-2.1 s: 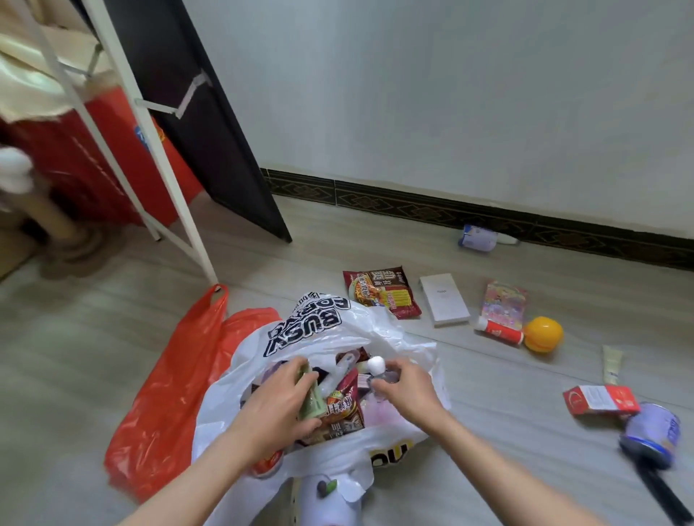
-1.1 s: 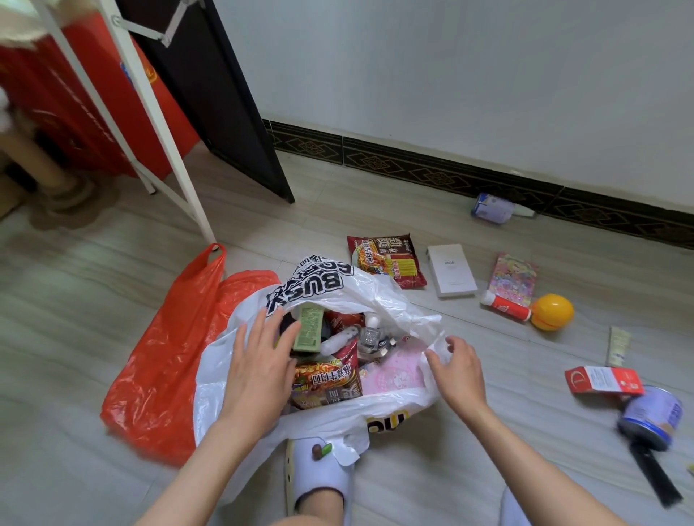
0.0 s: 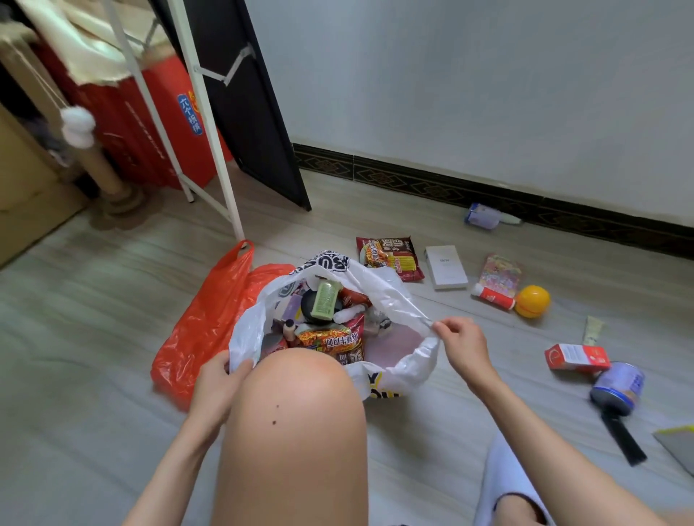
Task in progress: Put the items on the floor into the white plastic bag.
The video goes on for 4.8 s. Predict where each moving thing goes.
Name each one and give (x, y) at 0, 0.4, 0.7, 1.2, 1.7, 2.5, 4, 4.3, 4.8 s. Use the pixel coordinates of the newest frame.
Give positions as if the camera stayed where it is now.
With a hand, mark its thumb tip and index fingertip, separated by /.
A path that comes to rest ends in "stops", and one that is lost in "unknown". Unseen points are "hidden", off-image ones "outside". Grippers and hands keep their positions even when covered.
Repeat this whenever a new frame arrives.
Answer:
white printed plastic bag: (334, 325) (342, 329) (340, 324) (337, 326) (342, 320) (343, 318) (335, 320) (345, 300) (343, 255)
small green box: (324, 299) (324, 299) (324, 299) (324, 299) (324, 299) (324, 299) (324, 299) (326, 297) (329, 275)
left hand: (256, 365)/(253, 363) (270, 347)/(267, 350) (260, 337)/(267, 335) (271, 314)/(275, 316) (267, 323)/(268, 332) (263, 322)/(255, 340) (249, 334)/(247, 352) (272, 267)/(277, 247) (255, 286)/(267, 287)
right hand: (435, 323)/(428, 329) (442, 351)/(451, 332) (417, 344)/(419, 323) (422, 316)/(430, 321) (419, 313)/(422, 319) (447, 306)/(435, 310) (399, 280)/(400, 279) (410, 251)/(406, 219) (434, 232)/(431, 227)

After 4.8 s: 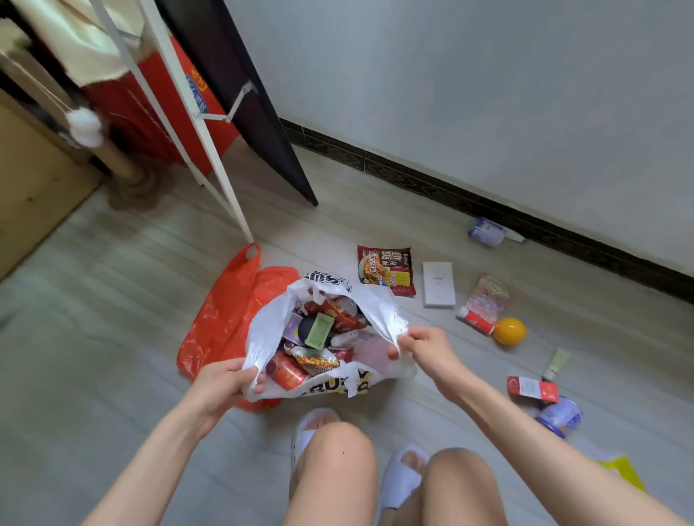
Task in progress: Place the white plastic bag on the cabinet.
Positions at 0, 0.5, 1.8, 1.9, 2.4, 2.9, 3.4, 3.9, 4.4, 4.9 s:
white printed plastic bag: (327, 339) (292, 373) hidden hidden hidden hidden hidden hidden hidden hidden
small green box: (319, 331) (278, 376) hidden hidden hidden hidden hidden hidden hidden hidden
left hand: (252, 379)/(262, 378) (54, 340)/(80, 365) unknown
right hand: (401, 347)/(398, 347) (422, 302)/(414, 322) unknown

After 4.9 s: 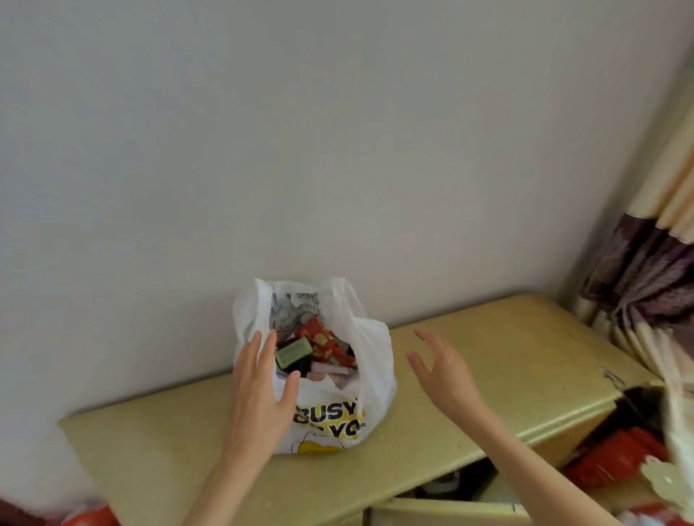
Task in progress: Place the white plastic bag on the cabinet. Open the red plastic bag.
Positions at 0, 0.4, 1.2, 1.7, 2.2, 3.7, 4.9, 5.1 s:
left hand: (294, 367)/(271, 327) outside unknown
right hand: (407, 351)/(414, 331) outside unknown

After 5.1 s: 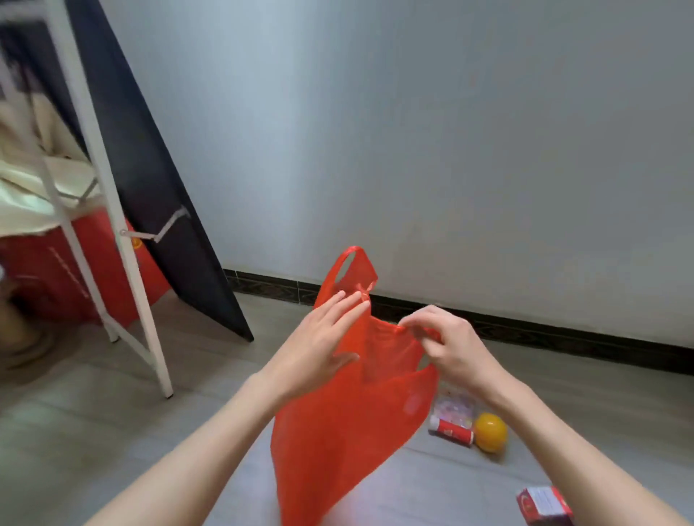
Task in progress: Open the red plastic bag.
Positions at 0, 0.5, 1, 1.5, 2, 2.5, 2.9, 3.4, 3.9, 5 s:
red plastic bag: (342, 407) (477, 426) (439, 435) (372, 435) (373, 438) (401, 462) (408, 480) (383, 457) (389, 442) (349, 471)
left hand: (355, 356)/(366, 299) (420, 303)/(404, 300) (423, 320)/(426, 335) (343, 332)/(351, 325) (308, 308)/(314, 325) (415, 365)/(406, 299) (393, 332)/(386, 335) (321, 308)/(321, 332) (338, 330)/(341, 311) (328, 297)/(336, 326)
right hand: (415, 335)/(395, 334) (482, 301)/(519, 253) (446, 325)/(460, 325) (463, 347)/(459, 354) (495, 335)/(490, 345) (484, 323)/(471, 336) (457, 314)/(468, 309) (452, 351)/(448, 353) (478, 324)/(471, 334) (374, 393)/(394, 350)

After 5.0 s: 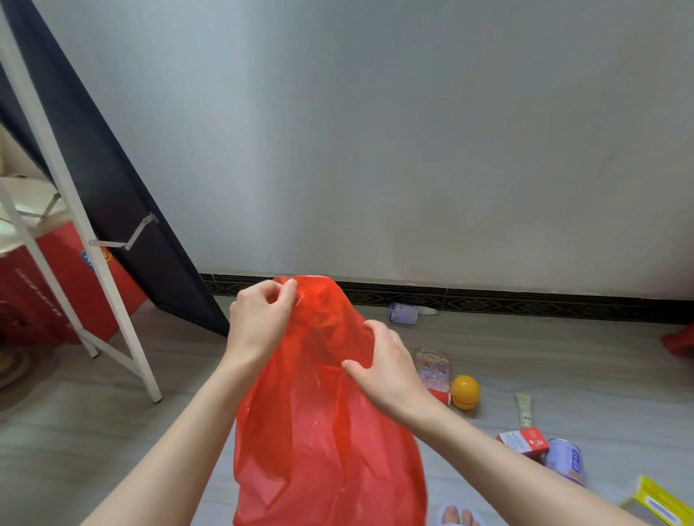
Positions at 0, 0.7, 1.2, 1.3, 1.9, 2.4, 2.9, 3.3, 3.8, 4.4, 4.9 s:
red plastic bag: (323, 418) (355, 362) (353, 383) (352, 388) (340, 367) (348, 401) (328, 397) (332, 409) (345, 415) (379, 414) (377, 423)
left hand: (292, 275)/(302, 300) (266, 280)/(275, 293) (370, 309)/(370, 292) (349, 295)/(347, 294) (319, 287)/(319, 291) (358, 303)/(363, 290) (306, 279)/(303, 290) (343, 324)/(331, 286) (318, 291)/(319, 290) (296, 284)/(286, 318) (317, 319)/(305, 294)
right hand: (343, 356)/(359, 318) (397, 285)/(396, 295) (390, 282)/(381, 286) (399, 287)/(397, 288) (403, 297)/(396, 300) (387, 281)/(381, 293) (418, 313)/(399, 305) (402, 304)/(397, 301) (359, 321)/(378, 292) (416, 296)/(415, 301) (400, 309)/(400, 322)

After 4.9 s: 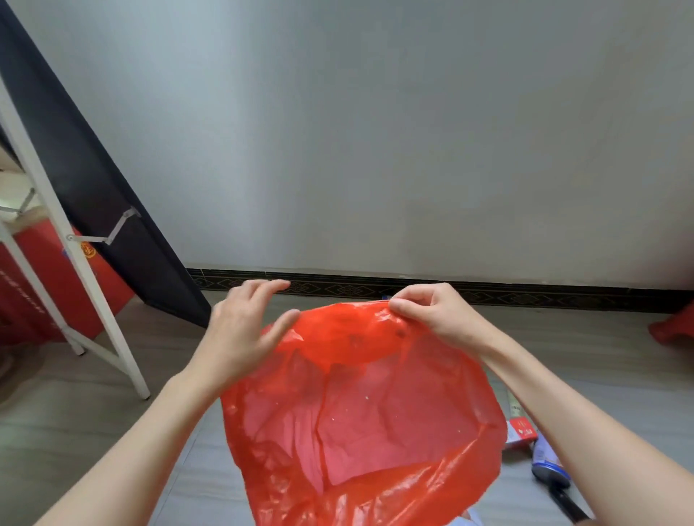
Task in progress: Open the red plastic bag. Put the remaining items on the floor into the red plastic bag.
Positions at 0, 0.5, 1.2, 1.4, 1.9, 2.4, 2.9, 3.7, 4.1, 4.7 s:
red plastic bag: (363, 418) (370, 421) (364, 404) (347, 397) (329, 414) (335, 431) (340, 434) (324, 441) (321, 448) (263, 438)
left hand: (301, 314)/(290, 288) (316, 305)/(332, 309) (271, 289)/(292, 284) (293, 291)/(291, 292) (279, 305)/(285, 302) (312, 412)/(317, 400) (276, 439)/(284, 420) (287, 431)/(265, 433) (286, 461)/(290, 422) (257, 426)/(256, 410)
right hand: (387, 302)/(386, 316) (365, 294)/(367, 294) (378, 309)/(375, 310) (382, 300)/(396, 304) (361, 325)/(379, 345) (347, 385)/(365, 384) (379, 413)/(398, 408) (354, 491)/(335, 443) (343, 413)/(329, 401) (308, 406)/(309, 387)

